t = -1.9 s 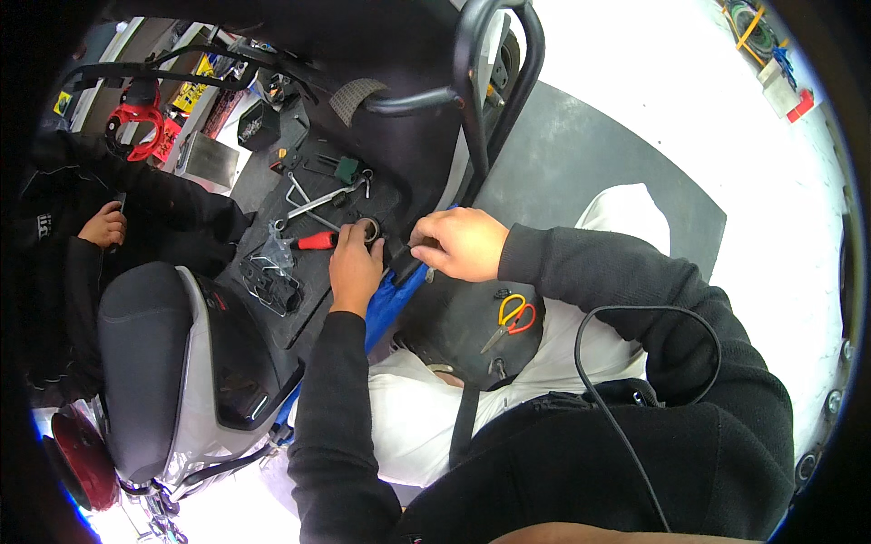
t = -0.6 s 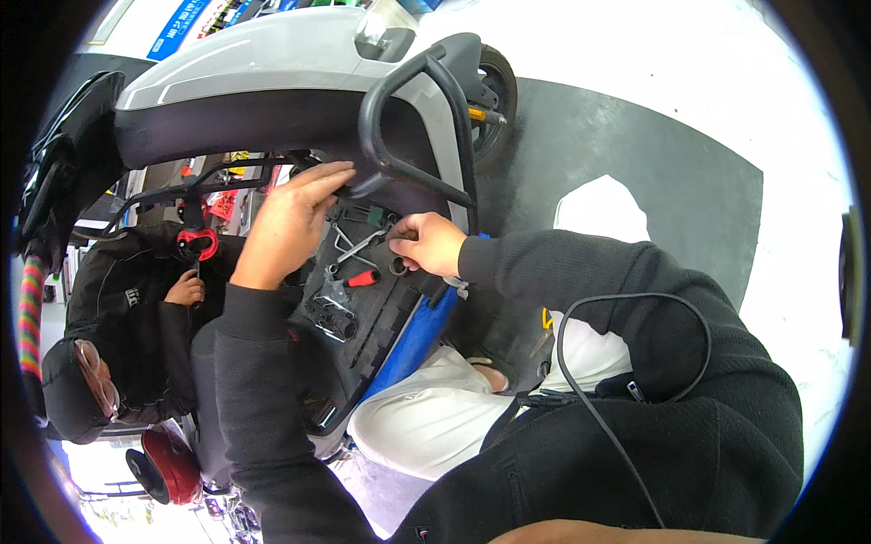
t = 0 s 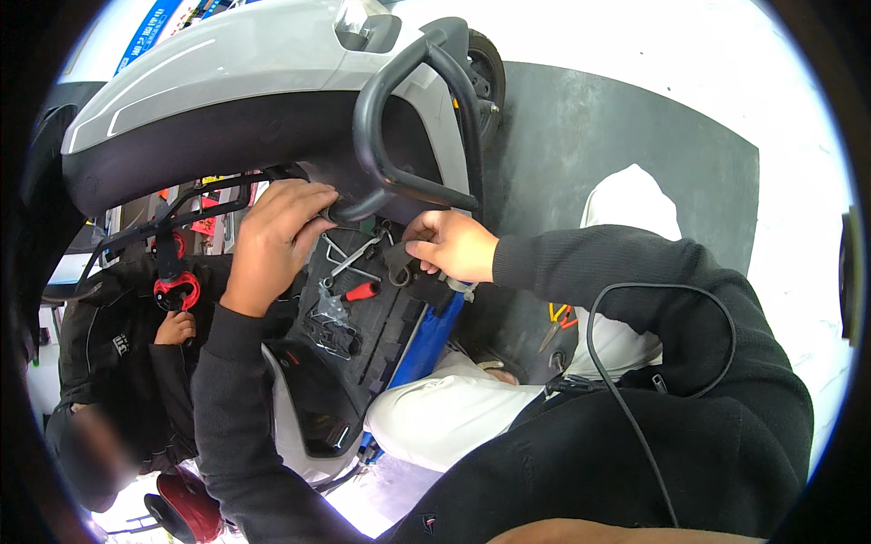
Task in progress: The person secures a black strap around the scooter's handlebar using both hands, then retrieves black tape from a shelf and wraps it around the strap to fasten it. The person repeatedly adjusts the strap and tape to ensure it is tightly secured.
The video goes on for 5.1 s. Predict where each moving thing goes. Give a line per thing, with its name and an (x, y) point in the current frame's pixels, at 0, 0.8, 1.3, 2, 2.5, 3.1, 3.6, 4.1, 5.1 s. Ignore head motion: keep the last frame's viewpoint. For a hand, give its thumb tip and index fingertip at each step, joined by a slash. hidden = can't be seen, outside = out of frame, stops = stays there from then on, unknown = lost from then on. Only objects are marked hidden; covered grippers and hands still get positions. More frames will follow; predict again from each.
black textured strap: (395, 256) (332, 200) (326, 208) (335, 206) (337, 203) (346, 193) (338, 200) (339, 199) (333, 205)
left hand: (321, 225)/(330, 193) (333, 222)/(327, 198) (328, 234)/(314, 207) (331, 226)/(322, 201) (327, 228)/(323, 202) (336, 223)/(328, 204) (334, 229)/(328, 210) (329, 225)/(326, 214) (348, 217)/(321, 213)
right hand: (410, 248)/(409, 245) (361, 221)/(341, 195) (353, 226)/(332, 198) (362, 220)/(339, 193) (369, 197)/(360, 214) (378, 174)/(350, 176) (360, 183)/(361, 189) (362, 186)/(360, 191) (356, 234)/(350, 208)

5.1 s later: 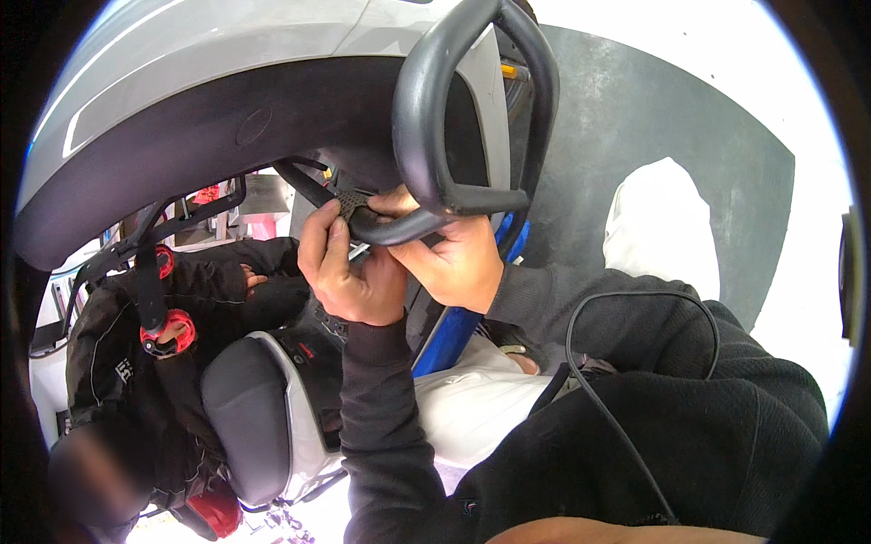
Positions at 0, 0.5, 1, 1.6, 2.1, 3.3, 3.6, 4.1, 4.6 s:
left hand: (370, 216)/(336, 219) (364, 205)/(340, 210) (364, 206)/(340, 208) (355, 215)/(338, 207) (343, 221)/(338, 217) (344, 227)/(337, 222) (341, 230)/(337, 222) (336, 237)/(334, 224) (332, 243)/(336, 215)
right hand: (382, 241)/(373, 210) (382, 223)/(374, 202) (368, 241)/(361, 198) (370, 234)/(359, 201) (364, 238)/(359, 207) (382, 244)/(369, 207) (371, 257)/(361, 210) (370, 259)/(360, 238) (373, 260)/(350, 217)

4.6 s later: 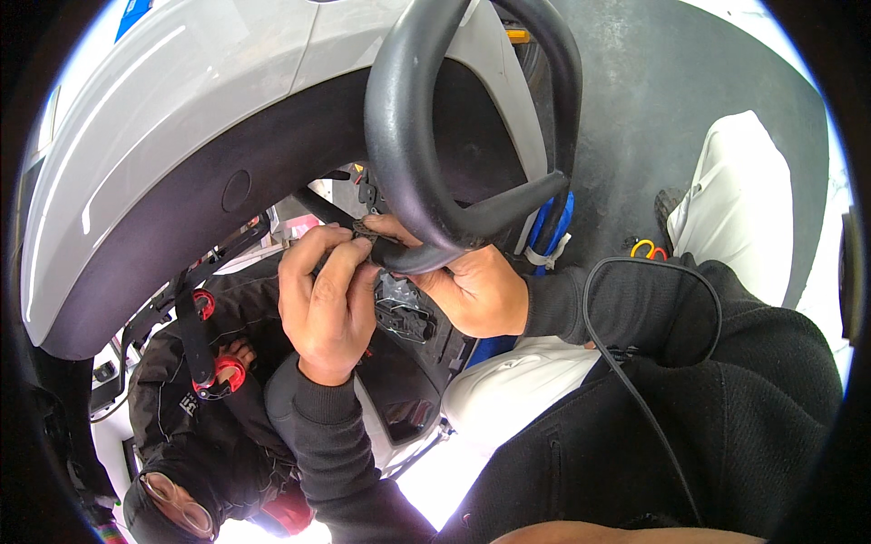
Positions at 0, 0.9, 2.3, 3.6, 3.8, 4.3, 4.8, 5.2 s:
black textured strap: (365, 234) (372, 240) (392, 210) (391, 211) (393, 206) (394, 191) (392, 162) (404, 165)
left hand: (364, 262)/(360, 240) (368, 259)/(358, 238) (379, 224)/(363, 212) (373, 242)/(368, 212) (369, 229)/(371, 201) (374, 222)/(375, 189) (381, 176)/(380, 139) (382, 181)/(382, 144)
right hand: (408, 272)/(378, 233) (417, 265)/(383, 236) (412, 246)/(395, 172) (385, 217)/(406, 191) (386, 221)/(405, 187) (388, 202)/(405, 178) (381, 184)/(399, 157) (493, 255)/(489, 235)

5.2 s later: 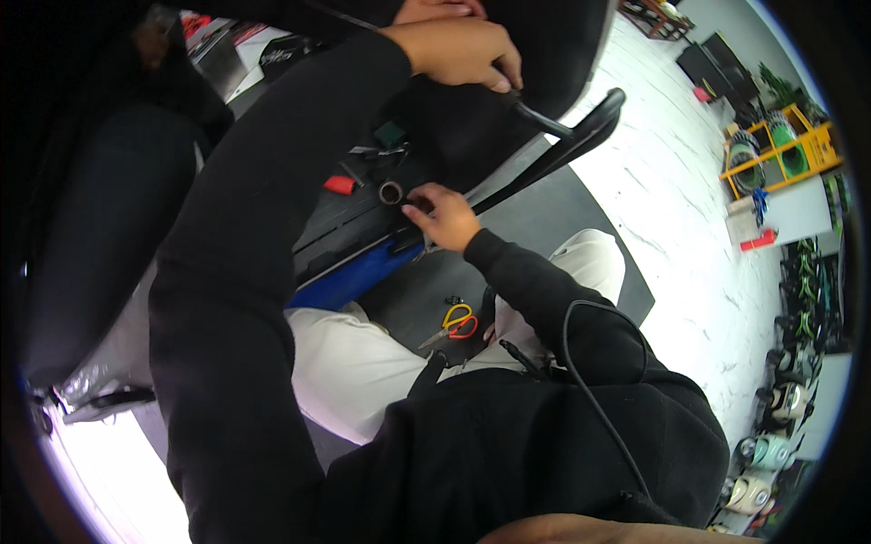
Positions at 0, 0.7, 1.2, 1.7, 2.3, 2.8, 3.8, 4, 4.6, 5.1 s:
roll of black tape: (391, 193) (459, 170) (569, 79) (526, 85) (527, 81) (525, 79) (526, 68) (520, 72) (525, 80) (524, 86)
right hand: (406, 213)/(411, 199) (464, 209)/(463, 188) (557, 103)/(572, 93) (516, 52)/(534, 89) (534, 96)/(531, 75) (531, 87)/(532, 72) (518, 79)/(514, 50) (519, 91)/(514, 54) (510, 87)/(521, 65) (526, 69)/(529, 64)

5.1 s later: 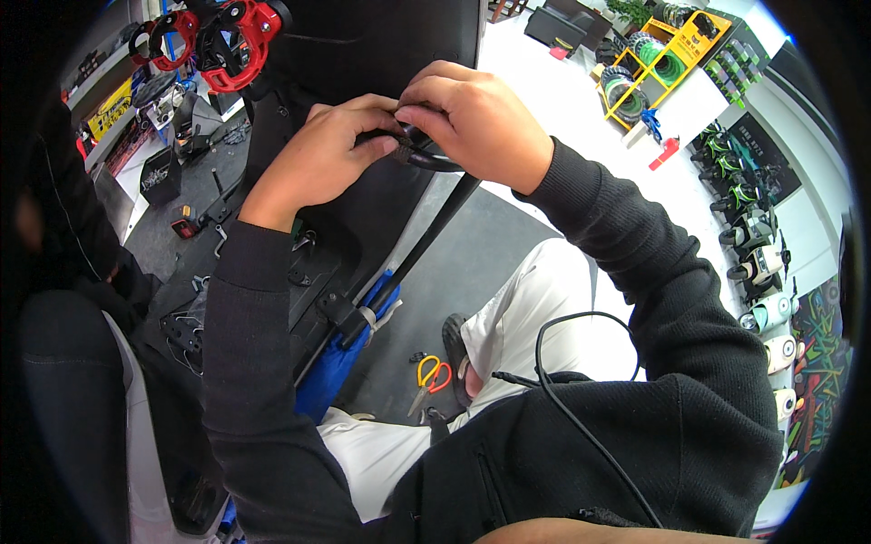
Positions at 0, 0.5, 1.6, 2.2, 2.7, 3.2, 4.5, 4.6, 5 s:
roll of black tape: (412, 132) (410, 112) (422, 125) (423, 124) (424, 117) (424, 110) (433, 114) (432, 116) (422, 110)
left hand: (387, 143)/(394, 124) (386, 146)/(394, 130) (391, 141)/(397, 126) (392, 139)/(396, 120) (397, 136)/(400, 109) (399, 135)/(408, 110) (397, 143)/(407, 114) (398, 152)/(408, 118) (398, 156)/(408, 110)
right hand: (409, 112)/(408, 105) (408, 108)/(418, 105) (419, 106)/(429, 108) (421, 113)/(433, 114) (409, 122)/(418, 121) (403, 145)/(411, 135) (428, 181)/(396, 157) (440, 175)/(401, 153) (436, 156)/(406, 133)

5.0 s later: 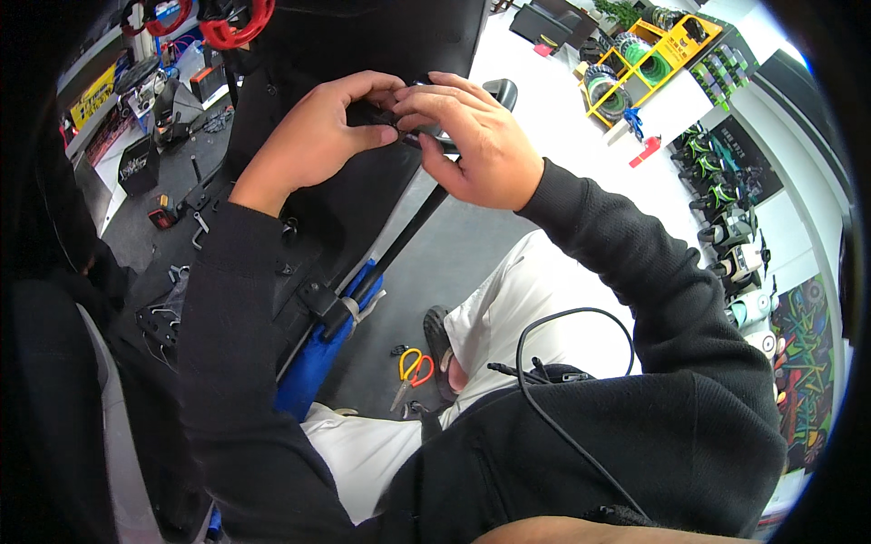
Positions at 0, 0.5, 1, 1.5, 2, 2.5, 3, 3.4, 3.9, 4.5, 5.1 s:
roll of black tape: (419, 90) (408, 111) (401, 111) (384, 109) (381, 130) (377, 152) (378, 152) (383, 153) (369, 161) (369, 166) (403, 90)
left hand: (390, 137)/(402, 91) (380, 140)/(391, 81) (377, 141)/(380, 75) (379, 137)/(381, 75) (376, 135)/(385, 91) (378, 134)/(387, 102) (379, 132)/(388, 111) (381, 132)/(390, 110) (383, 136)/(390, 113) (375, 131)/(391, 113) (379, 129)/(384, 118)
right hand: (430, 138)/(402, 111) (434, 103)/(399, 85) (419, 95)/(411, 78) (400, 100)/(400, 92) (396, 126)/(402, 115) (403, 168)/(407, 173) (407, 164)/(404, 144) (384, 220)/(388, 177) (351, 197)/(367, 194) (357, 204)/(365, 193) (380, 111)/(383, 138)

